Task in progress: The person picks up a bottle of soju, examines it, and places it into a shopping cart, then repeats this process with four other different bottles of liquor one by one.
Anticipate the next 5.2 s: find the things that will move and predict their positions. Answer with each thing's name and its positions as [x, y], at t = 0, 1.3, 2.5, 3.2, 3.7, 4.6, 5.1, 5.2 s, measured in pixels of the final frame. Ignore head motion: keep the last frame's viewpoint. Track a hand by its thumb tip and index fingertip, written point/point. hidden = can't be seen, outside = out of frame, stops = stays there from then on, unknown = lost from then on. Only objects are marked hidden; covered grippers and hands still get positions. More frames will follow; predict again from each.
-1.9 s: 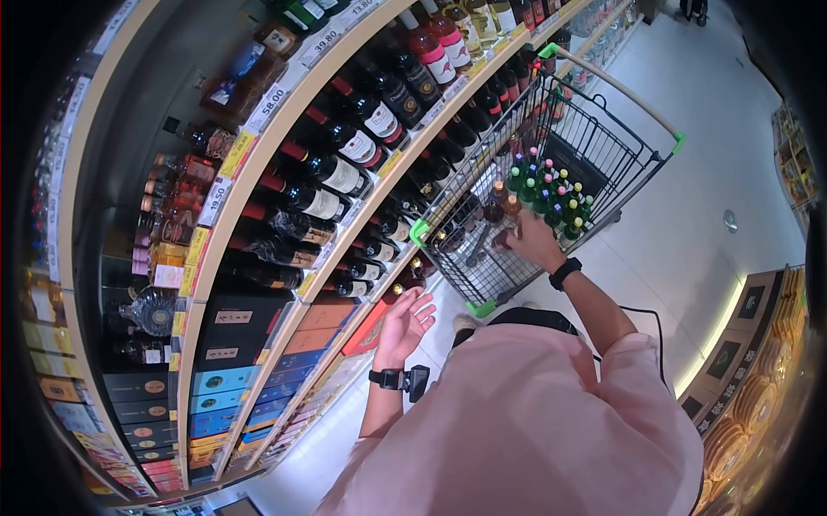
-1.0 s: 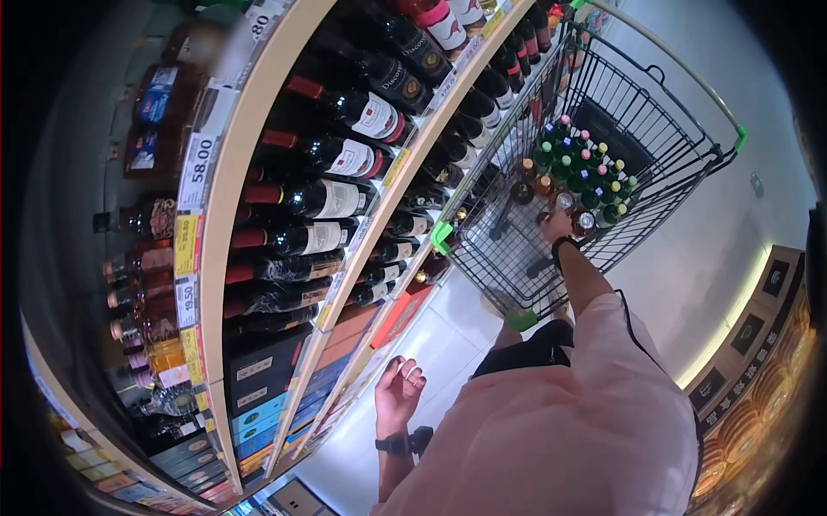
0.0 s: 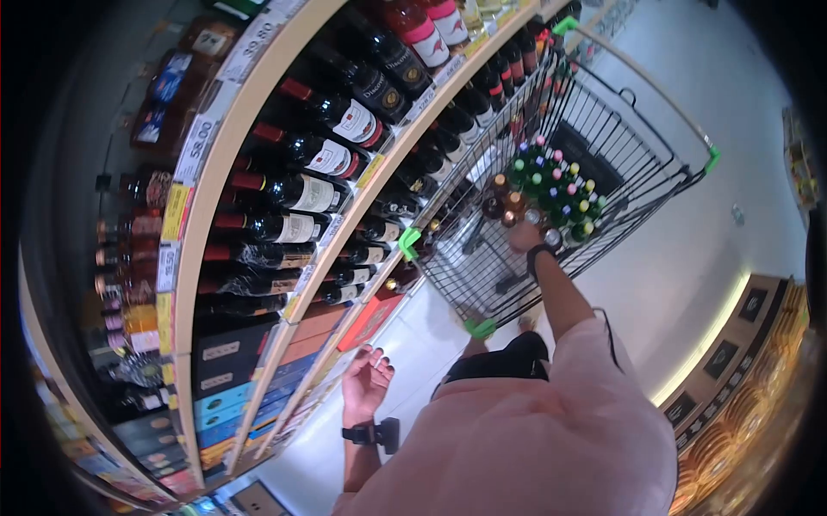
slim amber liquor bottle with gold cap: [129, 280] [129, 280] [129, 280] [129, 280] [130, 285] [139, 333] [247, 330] [261, 321]
left hand: [366, 356]/[367, 348] [345, 366]/[342, 357] [291, 368]/[289, 359] [273, 390]/[270, 383] [264, 392]/[263, 386] [273, 377]/[278, 368] [256, 363]/[267, 342] [271, 354]/[284, 332]
right hand: [512, 232]/[514, 236] [536, 276]/[534, 277] [198, 226]/[199, 200] [114, 306]/[108, 269] [115, 300]/[113, 274] [110, 343]/[104, 320] [199, 344]/[203, 327] [204, 339]/[208, 317]

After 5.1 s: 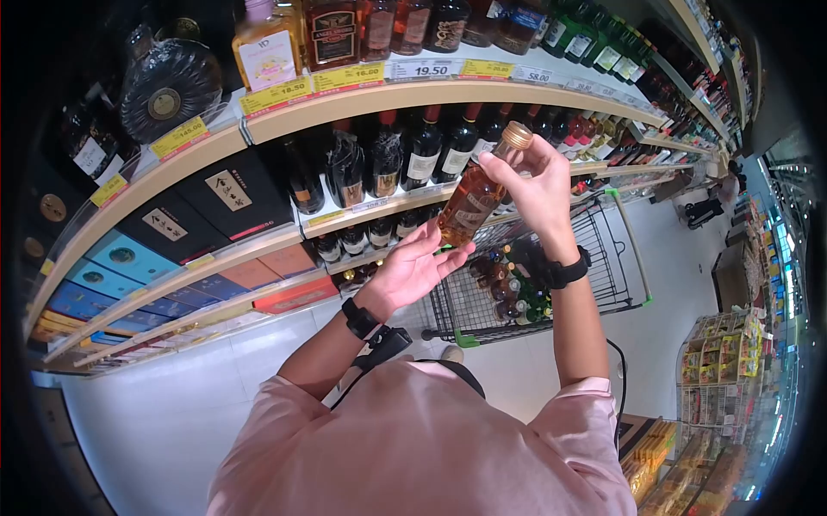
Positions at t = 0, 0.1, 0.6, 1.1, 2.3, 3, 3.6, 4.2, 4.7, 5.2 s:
slim amber liquor bottle with gold cap: [477, 193] [489, 200] [566, 220] [581, 239] [595, 254] [598, 269] [545, 286] [520, 302] [500, 294] [498, 300]
left hand: [434, 226]/[455, 218] [451, 230]/[465, 223] [545, 247]/[556, 246] [585, 280]/[574, 259] [592, 268]/[603, 267] [603, 290]/[596, 274] [547, 298]/[540, 271] [486, 280]/[482, 280] [464, 277]/[462, 278] [462, 290]/[457, 291]
right hand: [486, 157]/[501, 154] [504, 162]/[513, 156] [602, 197]/[592, 183] [611, 222]/[600, 205] [633, 226]/[621, 219] [629, 245]/[621, 233] [582, 277]/[582, 276] [527, 299]/[533, 298] [504, 291]/[508, 293] [505, 298]/[504, 298]

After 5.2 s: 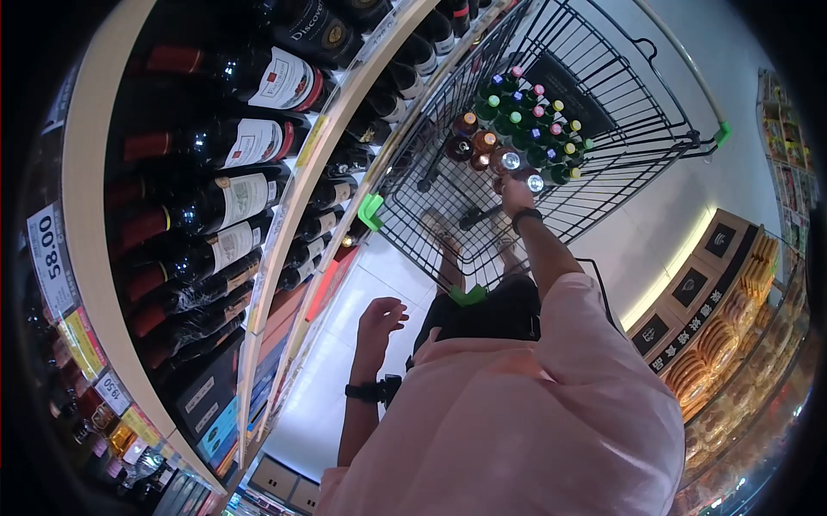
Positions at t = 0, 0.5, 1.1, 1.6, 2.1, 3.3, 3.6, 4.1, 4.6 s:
left hand: [399, 310]/[399, 305] [408, 320]/[409, 311] [433, 326]/[433, 314] [463, 347]/[459, 333] [422, 366]/[412, 350] [280, 418]/[279, 410] [254, 445]/[251, 438] [263, 450]/[261, 447] [283, 453]/[282, 450]
right hand: [506, 187]/[506, 185] [506, 184]/[509, 179] [531, 224]/[529, 221] [532, 252]/[531, 244] [528, 257]/[529, 248] [445, 292]/[450, 260] [431, 296]/[441, 290] [136, 476]/[118, 456] [135, 455]/[108, 449]

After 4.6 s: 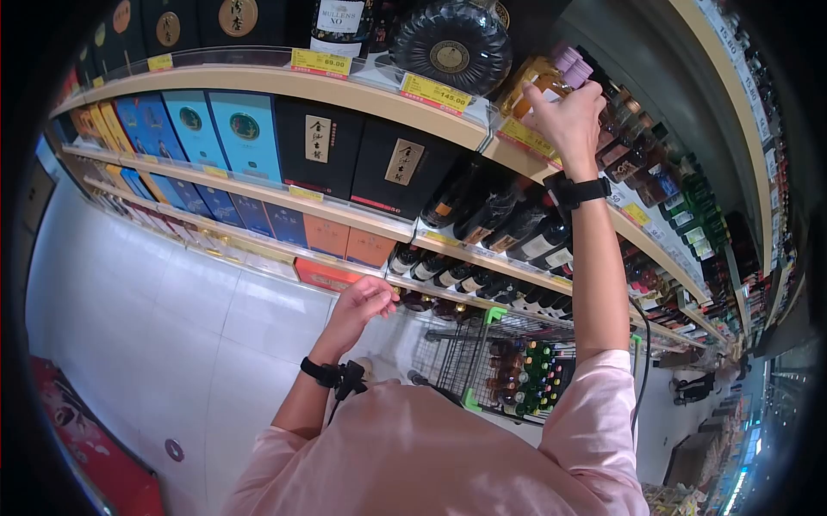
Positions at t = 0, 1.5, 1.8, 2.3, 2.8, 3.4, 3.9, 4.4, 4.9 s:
flat golden liquor bottle with pink cap: [540, 93] [563, 251] [560, 252] [559, 259] [558, 263] [547, 278] [540, 290] [542, 304] [563, 333]
left hand: [387, 296]/[392, 294] [550, 292]/[522, 241] [557, 302]/[526, 247] [556, 306]/[528, 251] [550, 311]/[524, 256] [507, 267]/[538, 283] [510, 273]/[550, 314] [514, 296]/[545, 314] [547, 321]/[567, 342]
right hand: [529, 85]/[582, 91] [609, 272]/[589, 203] [602, 262]/[589, 203] [609, 269]/[583, 210] [603, 272]/[578, 212] [615, 247]/[582, 232] [606, 259]/[587, 242] [592, 291]/[576, 283] [602, 323]/[583, 315]

